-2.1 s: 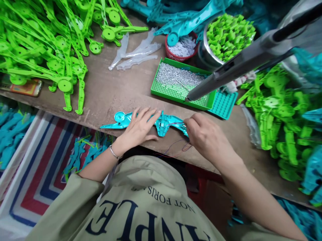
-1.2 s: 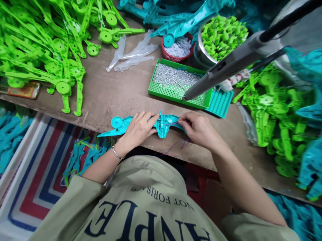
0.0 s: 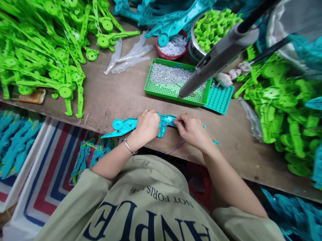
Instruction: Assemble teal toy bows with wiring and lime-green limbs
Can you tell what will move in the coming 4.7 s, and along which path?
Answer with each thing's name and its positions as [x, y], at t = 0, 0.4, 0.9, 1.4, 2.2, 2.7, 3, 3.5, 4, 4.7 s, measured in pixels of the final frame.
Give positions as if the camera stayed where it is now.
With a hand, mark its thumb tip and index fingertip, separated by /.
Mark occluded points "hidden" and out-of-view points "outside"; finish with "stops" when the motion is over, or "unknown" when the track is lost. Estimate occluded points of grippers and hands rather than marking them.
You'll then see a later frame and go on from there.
teal toy bow half: [162, 123] [161, 124] [160, 124] [159, 125] [165, 125] [166, 126] [167, 125] [167, 125] [168, 125] [171, 125]
thin red and blue wire: [175, 126] [172, 126] [167, 126] [166, 125] [172, 129] [173, 130] [174, 130] [174, 130] [173, 129] [171, 124]
left hand: [153, 122]/[156, 125] [155, 123]/[155, 127] [152, 126]/[156, 124] [151, 124]/[152, 127] [149, 128]/[149, 129] [150, 128]/[149, 129] [151, 128]/[150, 128] [152, 128]/[151, 128] [153, 127]/[152, 127] [135, 124]/[135, 124]
right hand: [177, 122]/[174, 124] [175, 122]/[172, 124] [169, 123]/[167, 126] [168, 127]/[162, 123] [171, 125]/[167, 119] [171, 126]/[169, 121] [171, 127]/[171, 122] [173, 126]/[171, 120] [172, 126]/[170, 120] [178, 124]/[175, 119]

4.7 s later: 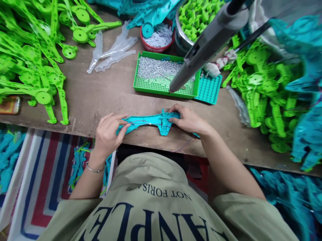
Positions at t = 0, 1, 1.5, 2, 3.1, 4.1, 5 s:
teal toy bow half: [164, 121] [162, 120] [162, 120] [162, 120] [162, 120] [188, 124] [188, 124]
thin red and blue wire: [164, 121] [165, 118] [162, 118] [182, 118] hidden [187, 123] [188, 124]
lime-green bow limb: [59, 83] [59, 83] [59, 83] [59, 83] [54, 89] [127, 128] [129, 124]
left hand: [128, 126]/[127, 126] [115, 120]/[112, 121] [99, 118]/[95, 123] [124, 121]/[123, 123] [69, 110]/[68, 105] [120, 130]/[138, 128] [122, 124]/[139, 129]
right hand: [171, 119]/[168, 115] [187, 129]/[184, 131] [178, 121]/[174, 121] [211, 125]/[212, 121] [145, 109]/[145, 110] [155, 120]/[152, 122] [156, 120]/[153, 122]

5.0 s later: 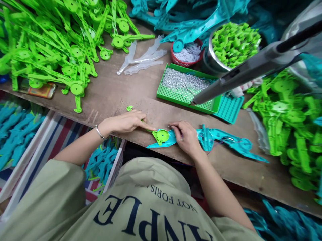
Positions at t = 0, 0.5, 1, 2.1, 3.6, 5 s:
thin red and blue wire: [206, 137] [206, 136] [205, 136] [153, 126] stops
left hand: [140, 124]/[154, 132] [138, 121]/[153, 130] [140, 122]/[152, 131] [146, 126]/[146, 129] [139, 128]/[137, 118] [152, 127]/[145, 124]
right hand: [172, 126]/[169, 127] [173, 126]/[169, 128] [172, 126]/[168, 127] [150, 126]/[151, 119] [151, 125]/[152, 128] [154, 127]/[150, 129]

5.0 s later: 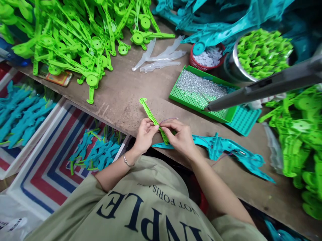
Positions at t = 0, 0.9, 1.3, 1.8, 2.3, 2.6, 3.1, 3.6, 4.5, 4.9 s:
lime-green bow limb: [156, 123] [155, 123] [154, 124] [153, 123] [153, 124] [153, 125] [153, 124] [153, 125] [153, 123] [149, 120]
left hand: [161, 126]/[154, 122] [157, 130]/[152, 116] [156, 127]/[151, 115] [157, 121]/[150, 116] [156, 122]/[150, 115] stops
right hand: [163, 127]/[158, 128] [158, 117]/[156, 110] [154, 113]/[151, 106] [148, 114]/[144, 111] [148, 116]/[145, 117] [147, 117]/[144, 119] [151, 116]/[146, 115] [151, 115]/[147, 114] [152, 117]/[147, 115] [149, 122]/[145, 118]

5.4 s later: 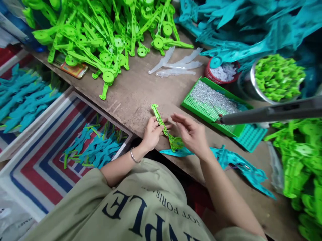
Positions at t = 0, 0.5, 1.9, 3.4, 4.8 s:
thin red and blue wire: [169, 134] [175, 139] [224, 172] [228, 164] [192, 140]
left hand: [167, 125]/[160, 120] [170, 129]/[162, 120] [175, 136]/[163, 120] [185, 155]/[191, 138] [184, 152]/[192, 142]
right hand: [178, 123]/[172, 116] [177, 143]/[175, 141] [177, 138]/[175, 141] [187, 141]/[184, 142] [200, 145]/[192, 142]

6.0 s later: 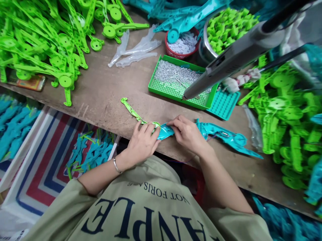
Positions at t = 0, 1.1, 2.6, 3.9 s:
thin red and blue wire: [166, 125] [166, 127] [175, 126] [202, 131]
left hand: [159, 139]/[160, 128] [158, 138]/[165, 127] [158, 138]/[165, 127] [127, 84]/[131, 85]
right hand: [173, 126]/[165, 127] [172, 127]/[168, 129] [186, 128]/[181, 128] [167, 123]/[163, 124]

